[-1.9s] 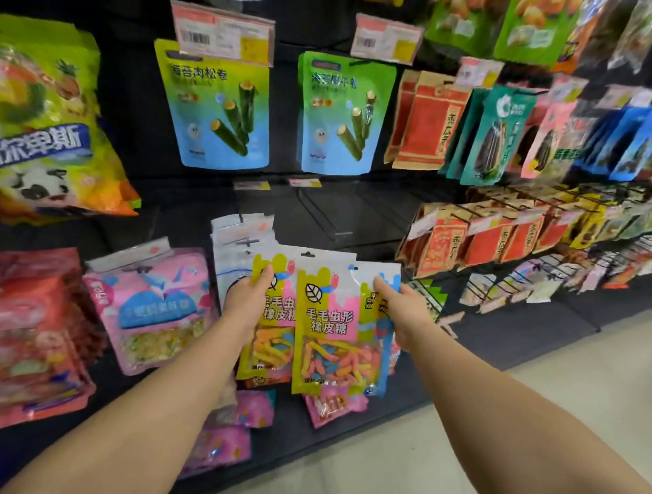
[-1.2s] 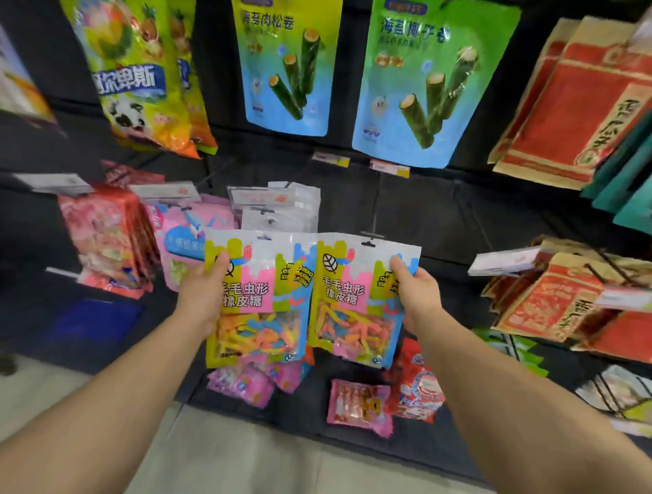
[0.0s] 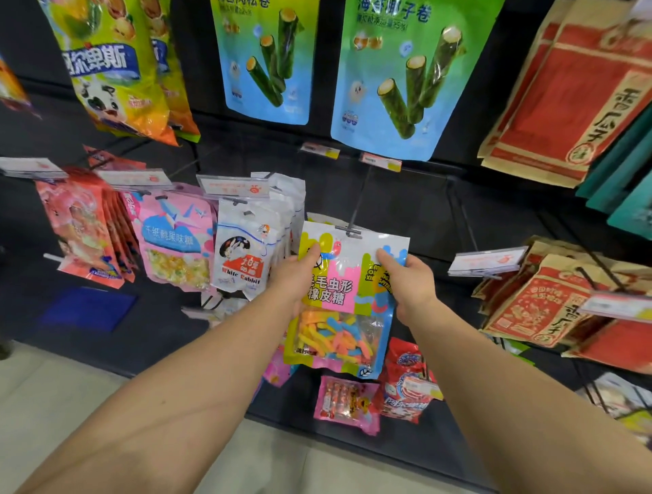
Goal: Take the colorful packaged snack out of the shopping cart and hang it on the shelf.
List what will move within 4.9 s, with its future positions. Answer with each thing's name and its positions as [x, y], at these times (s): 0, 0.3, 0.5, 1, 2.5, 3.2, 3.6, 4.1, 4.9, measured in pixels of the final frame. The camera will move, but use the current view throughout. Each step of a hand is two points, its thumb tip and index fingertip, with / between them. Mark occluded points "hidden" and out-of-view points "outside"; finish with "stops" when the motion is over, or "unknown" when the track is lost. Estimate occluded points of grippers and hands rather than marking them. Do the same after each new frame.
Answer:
colorful gummy worm bag: [344, 300] [339, 301] [339, 302] [344, 268] stops
left hand: [316, 242]/[319, 260] [313, 245]/[316, 262] [312, 243]/[311, 259] [312, 273]/[292, 262] outside outside outside outside outside
right hand: [376, 252]/[376, 259] [371, 251]/[373, 266] [373, 249]/[373, 263] [348, 273]/[355, 278] outside outside outside outside outside

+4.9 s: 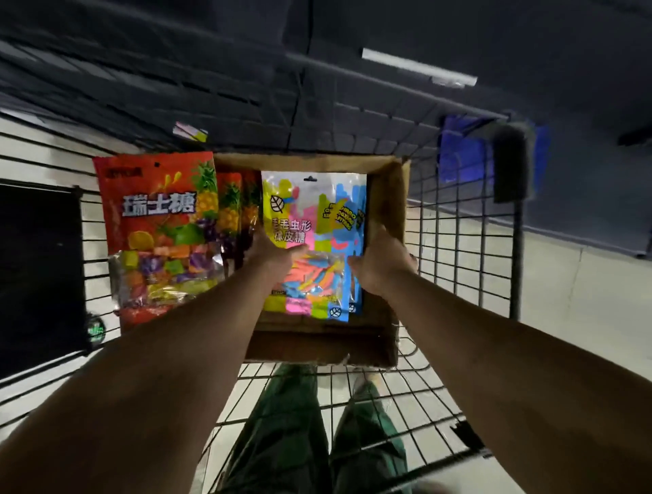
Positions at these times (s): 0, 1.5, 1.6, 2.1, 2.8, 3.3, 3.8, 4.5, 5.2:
colorful gummy worm bag: [313, 244] [326, 270] [330, 270] [335, 273] outside hidden hidden hidden outside
colorful gummy worm bag: hidden [320, 195] [320, 197] [297, 205] outside hidden outside outside outside
left hand: [309, 246]/[260, 225] [273, 229]/[277, 245] [279, 229]/[278, 230] [285, 234]/[285, 231] outside unknown
right hand: [352, 254]/[367, 229] [349, 253]/[358, 260] [352, 256]/[362, 263] [362, 254]/[370, 257] outside unknown

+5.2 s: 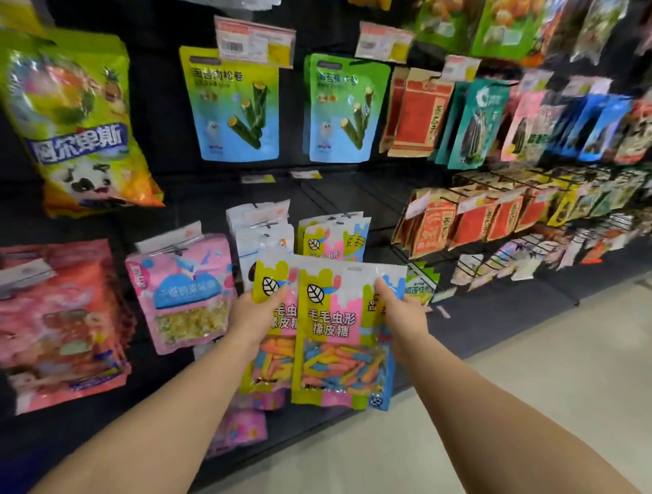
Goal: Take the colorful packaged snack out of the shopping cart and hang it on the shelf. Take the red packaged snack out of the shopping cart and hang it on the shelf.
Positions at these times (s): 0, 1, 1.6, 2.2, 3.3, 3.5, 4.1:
colorful gummy worm bag: [346, 334] [360, 258] [361, 257] [367, 209] [367, 209] hidden hidden
colorful gummy worm bag: [275, 324] [287, 294] [308, 296] [348, 264] [345, 248] [345, 248] hidden
left hand: [288, 278]/[260, 283] [269, 270]/[263, 270] [288, 277]/[284, 277] [332, 244]/[329, 249] [320, 275]/[298, 273] [275, 314]/[260, 317] outside
right hand: [377, 279]/[378, 301] [358, 225]/[360, 243] [354, 227]/[359, 244] [370, 215]/[364, 238] [325, 268]/[327, 270] [276, 308]/[269, 309] outside

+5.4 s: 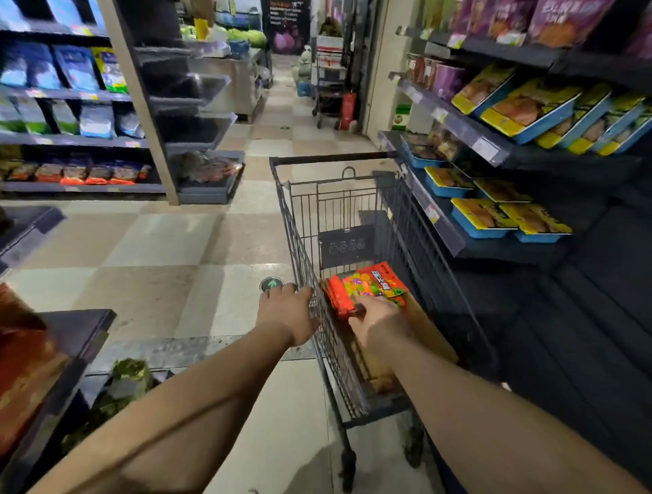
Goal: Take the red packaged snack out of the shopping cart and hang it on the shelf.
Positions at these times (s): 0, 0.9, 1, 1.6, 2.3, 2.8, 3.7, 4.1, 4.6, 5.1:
red fruit candy bag: [365, 286] [365, 286] [365, 286] [368, 283] [375, 305] [370, 322] [410, 303] [485, 425] hidden hidden
red fruit candy bag: hidden hidden hidden hidden [370, 274] [367, 287] [400, 261] [474, 326] hidden hidden
left hand: [320, 315]/[310, 290] [357, 244]/[355, 232] [359, 248]/[359, 236] [361, 271]/[363, 268] [373, 276]/[367, 281] [378, 284]/[370, 287] [418, 256]/[407, 263] [523, 317]/[511, 329] unknown
right hand: [349, 314]/[356, 301] [387, 256]/[399, 257] [390, 261]/[402, 264] [376, 286]/[393, 298] [384, 299]/[382, 315] [382, 313]/[382, 331] [428, 299]/[423, 309] [540, 448]/[519, 461] unknown

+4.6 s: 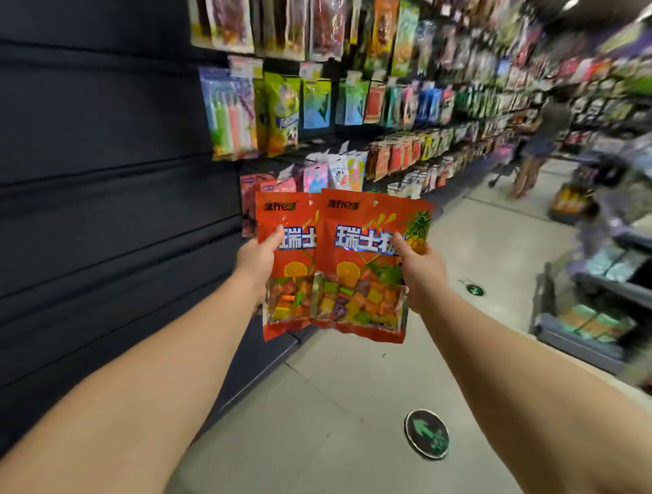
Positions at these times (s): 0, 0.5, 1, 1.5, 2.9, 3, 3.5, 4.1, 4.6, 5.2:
red fruit candy bag: [368, 265] [402, 201] [411, 191] [428, 180] [385, 172] [387, 171] [386, 167] stops
red fruit candy bag: [290, 265] [348, 199] [366, 194] [384, 192] [363, 193] [364, 193] stops
left hand: [284, 226]/[288, 233] [342, 176]/[344, 178] [365, 169]/[364, 173] [382, 167]/[382, 173] [365, 170]/[365, 175] [366, 170]/[367, 175] [368, 172]/[367, 178] [373, 171]/[370, 175] stops
right hand: [391, 233]/[392, 239] [417, 179]/[416, 185] [423, 171]/[422, 180] [435, 163]/[434, 169] [385, 155]/[377, 172] [386, 153]/[378, 169] [386, 150]/[376, 166] [383, 153]/[381, 164] stops

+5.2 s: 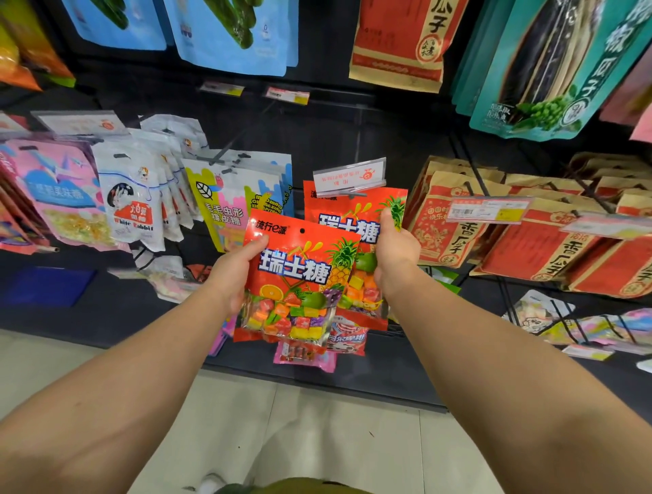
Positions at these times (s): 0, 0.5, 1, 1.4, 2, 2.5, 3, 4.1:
red fruit candy bag: [357, 250] [389, 183] [389, 183] [389, 183] hidden hidden hidden hidden
red fruit candy bag: [293, 282] [327, 267] [346, 256] [346, 256] [352, 223] [352, 223] hidden hidden
left hand: [270, 237]/[276, 243] [300, 226]/[303, 233] [325, 207]/[324, 225] [321, 205]/[319, 228] [295, 250]/[274, 232] [20, 304]/outside outside outside
right hand: [386, 208]/[383, 229] [396, 208]/[370, 224] [372, 204]/[376, 212] [363, 192]/[378, 209] [328, 249]/[336, 255] [29, 299]/[32, 268] outside outside

